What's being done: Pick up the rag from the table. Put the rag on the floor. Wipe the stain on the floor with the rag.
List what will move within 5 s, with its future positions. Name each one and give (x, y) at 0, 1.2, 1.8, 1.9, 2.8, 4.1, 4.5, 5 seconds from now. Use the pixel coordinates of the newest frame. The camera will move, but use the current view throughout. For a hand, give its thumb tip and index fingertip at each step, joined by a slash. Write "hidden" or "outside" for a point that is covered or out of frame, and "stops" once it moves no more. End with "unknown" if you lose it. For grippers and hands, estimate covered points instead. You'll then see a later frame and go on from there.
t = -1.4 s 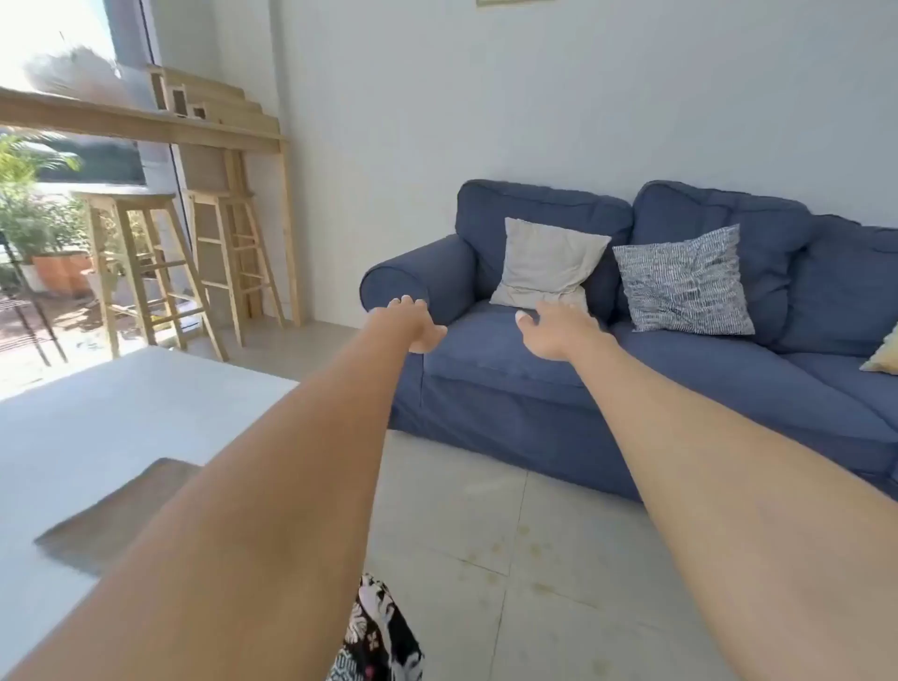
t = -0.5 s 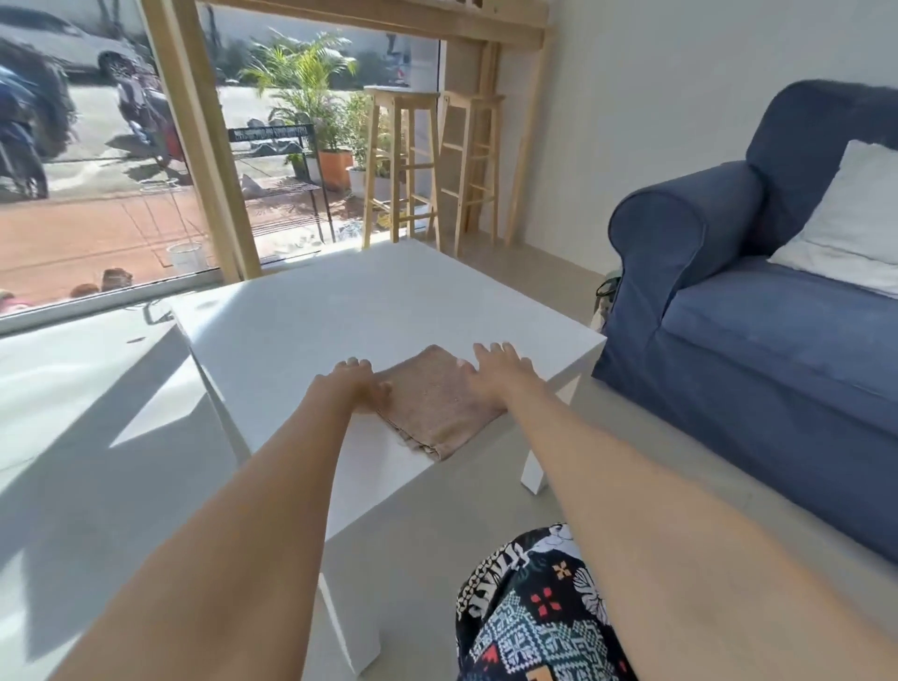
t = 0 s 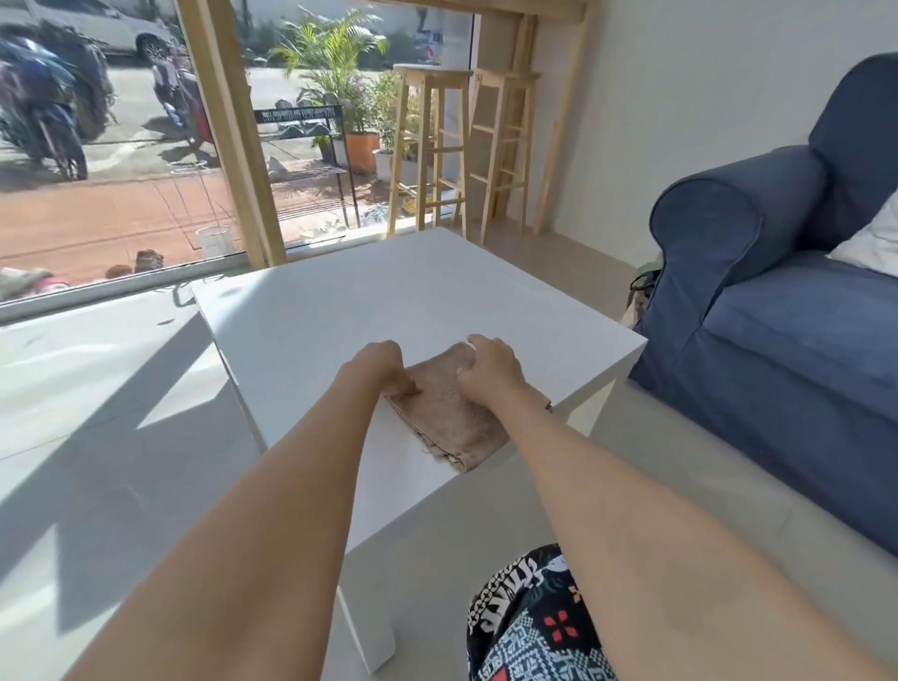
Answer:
folded brown rag: (452, 407) outside outside outside (825, 616) (826, 611) (804, 572) (779, 597)
left hand: (419, 386)/(390, 376) (815, 439)/(803, 442) (879, 549)/(872, 547) (861, 553)/(860, 552) (799, 564)/(785, 552) (655, 512)/(644, 485) (656, 513)/(645, 485) (648, 513)/(639, 488)
right hand: (464, 373)/(472, 343) outside outside outside (865, 630)/(877, 628) (783, 580)/(813, 578) (767, 549)/(783, 538) (736, 585)/(746, 562)

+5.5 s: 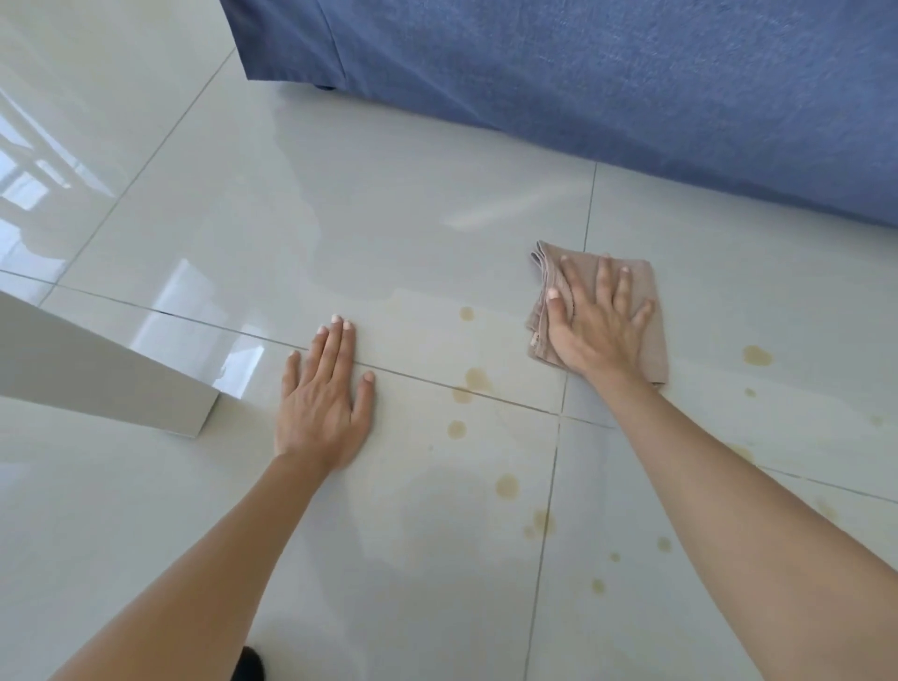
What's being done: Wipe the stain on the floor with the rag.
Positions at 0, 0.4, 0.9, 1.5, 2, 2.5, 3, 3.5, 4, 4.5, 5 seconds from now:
folded brown rag: (599, 315) (470, 309) (593, 398) (472, 391) (631, 573) (608, 470) (509, 628) (750, 660) (681, 616) (870, 613) (765, 463)
left hand: (364, 373)/(343, 322) (365, 374)/(346, 322) (360, 373)/(343, 324) (360, 407)/(349, 357) (420, 445)/(398, 391) (418, 447)/(403, 393) (408, 463)/(407, 407) (477, 471)/(469, 414) stops
right hand: (556, 292)/(569, 259) (420, 304)/(429, 262) (556, 384)/(552, 338) (423, 391)/(422, 344) (586, 565)/(581, 505) (563, 450)/(571, 403) (457, 627)/(456, 562) (705, 631)/(699, 564) (631, 602)/(625, 540) (832, 576)/(841, 525) (727, 437)/(733, 392)

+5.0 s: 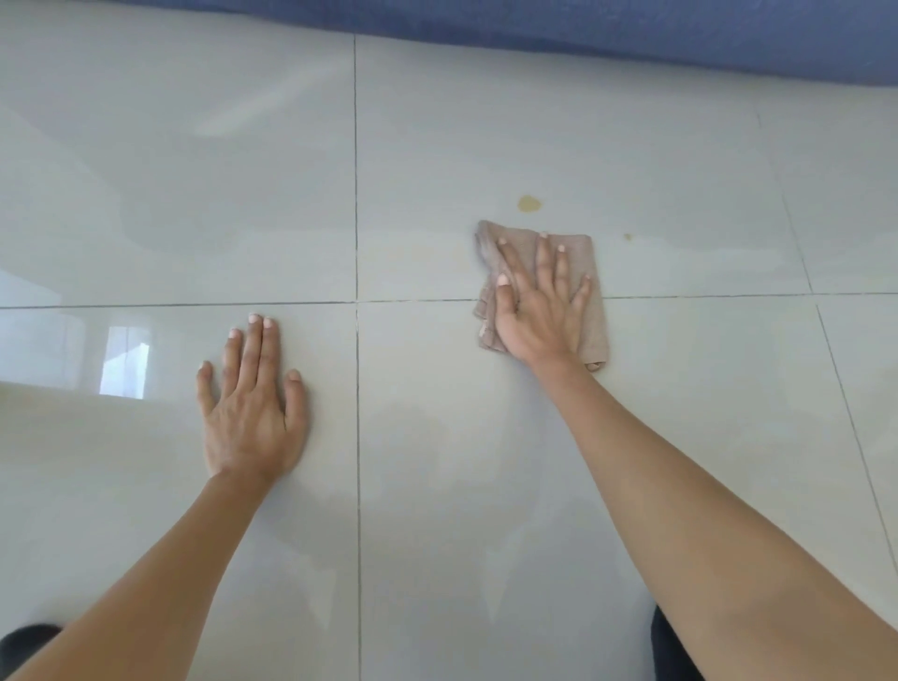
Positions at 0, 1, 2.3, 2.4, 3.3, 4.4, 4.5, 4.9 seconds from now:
folded brown rag: (542, 295) (637, 245) (570, 199) (538, 180) (363, 244) (440, 253) (364, 257) (280, 318)
left hand: (289, 376)/(266, 327) (290, 375)/(267, 327) (213, 322)/(189, 277) (214, 325)/(189, 278) (214, 325)/(192, 278) (199, 346)/(170, 302) (186, 363)/(153, 320) (172, 365)/(145, 319)
right hand: (507, 281)/(510, 241) (610, 225)/(624, 199) (538, 176)/(552, 152) (506, 158)/(518, 134) (335, 256)/(307, 225) (388, 235)/(436, 205) (306, 247)/(351, 206) (235, 350)/(230, 292)

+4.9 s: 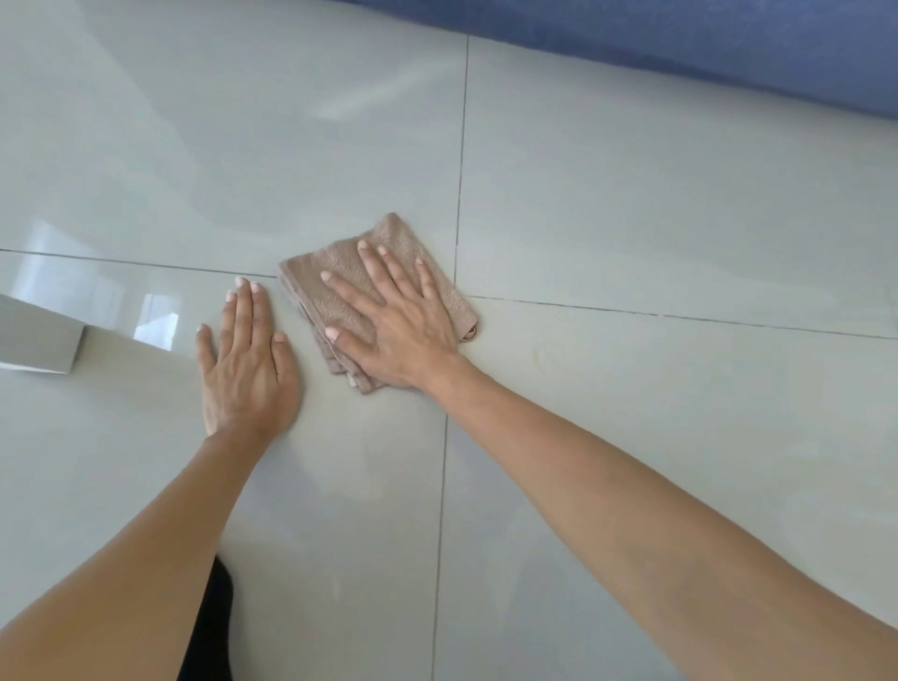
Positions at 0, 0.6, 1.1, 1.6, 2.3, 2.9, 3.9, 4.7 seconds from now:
folded brown rag: (377, 302) (635, 326) (709, 394) (498, 327) (464, 420) (731, 421) (381, 380) (381, 385)
left hand: (274, 336)/(251, 289) (273, 335)/(249, 287) (263, 345)/(238, 297) (260, 368)/(236, 320) (250, 369)/(233, 319) (248, 366)/(231, 317) (251, 370)/(234, 320) (373, 448)/(341, 394)
right hand: (335, 329)/(333, 272) (596, 331)/(610, 283) (680, 361)/(724, 360) (452, 308)/(498, 277) (433, 462)/(423, 399) (692, 405)/(727, 372) (320, 398)/(352, 336) (454, 437)/(433, 407)

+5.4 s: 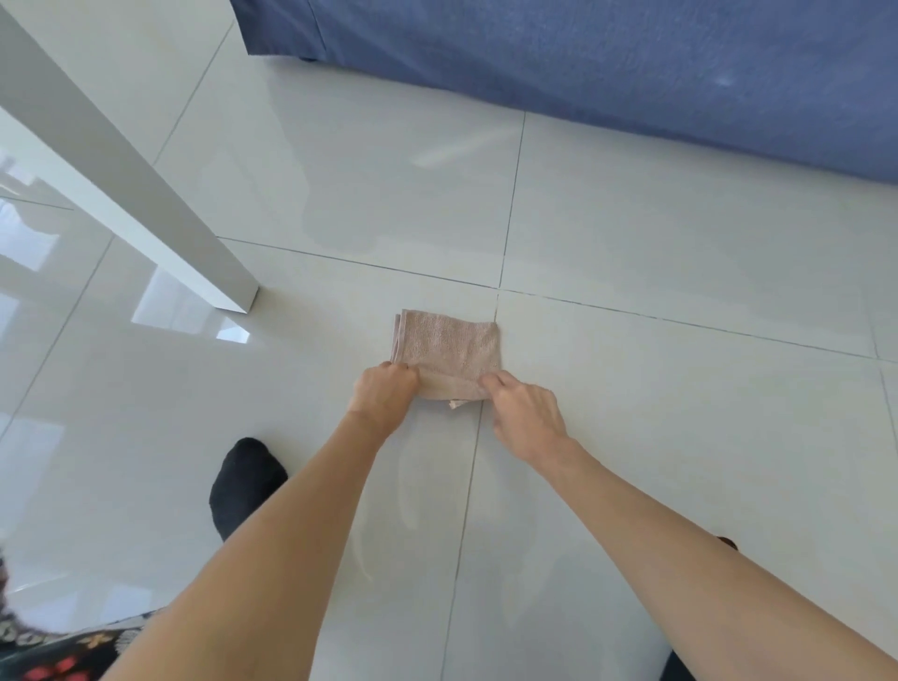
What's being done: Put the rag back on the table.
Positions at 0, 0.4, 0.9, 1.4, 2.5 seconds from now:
folded brown rag: (448, 358) (444, 389) (179, 242) hidden hidden
left hand: (385, 380)/(399, 380) (382, 359)/(398, 355) outside unknown
right hand: (509, 406)/(486, 383) (504, 387)/(497, 370) (365, 58)/(317, 107) unknown

